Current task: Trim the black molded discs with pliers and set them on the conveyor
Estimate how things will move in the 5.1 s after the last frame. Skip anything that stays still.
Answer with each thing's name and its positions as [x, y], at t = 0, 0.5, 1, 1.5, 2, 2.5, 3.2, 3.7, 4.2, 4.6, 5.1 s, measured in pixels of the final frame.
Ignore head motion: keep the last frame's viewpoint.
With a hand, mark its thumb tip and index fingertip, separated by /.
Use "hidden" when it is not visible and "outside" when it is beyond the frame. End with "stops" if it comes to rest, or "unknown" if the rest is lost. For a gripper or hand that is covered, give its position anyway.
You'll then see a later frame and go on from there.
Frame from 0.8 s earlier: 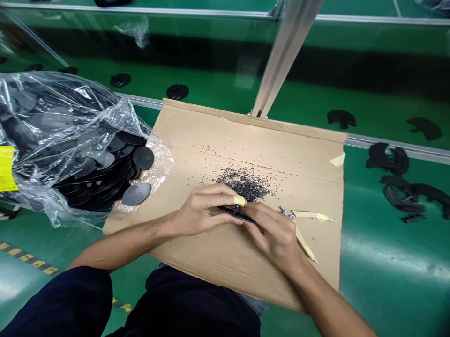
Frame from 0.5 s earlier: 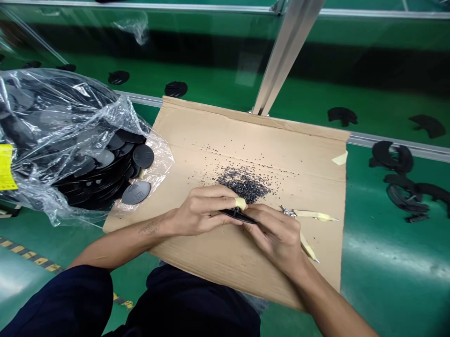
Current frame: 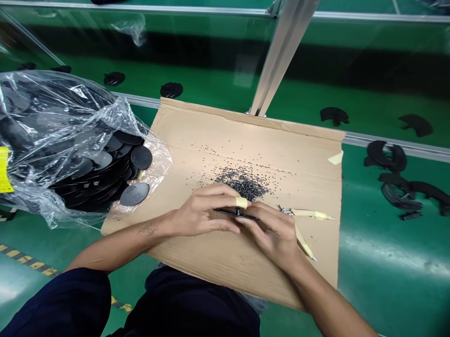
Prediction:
black molded disc: [236, 214] [225, 226] [227, 218] [232, 203] [225, 194] [229, 197] [227, 199] [233, 198] [234, 193] [239, 201] [241, 207]
pliers with yellow taped handles: [300, 223] [300, 223] [300, 223] [300, 223] [284, 203] [260, 212] [261, 215] [262, 210] [257, 221] [281, 216] [269, 212]
left hand: [238, 231]/[252, 205] [238, 222]/[240, 218] [236, 209]/[241, 215] [238, 210]/[243, 196] [233, 198]/[234, 185] [235, 204]/[238, 193] [236, 207]/[239, 198] [237, 204]/[245, 193] [235, 196]/[234, 183] [227, 194]/[243, 190] [228, 197]/[244, 195]
right hand: [241, 217]/[236, 216] [241, 222]/[238, 216] [245, 218]/[242, 215] [275, 233]/[286, 204] [275, 196]/[269, 181] [252, 213]/[250, 193] [253, 209]/[254, 197] [254, 202]/[256, 189] [245, 216]/[246, 202] [265, 213]/[267, 193] [263, 207]/[261, 194]

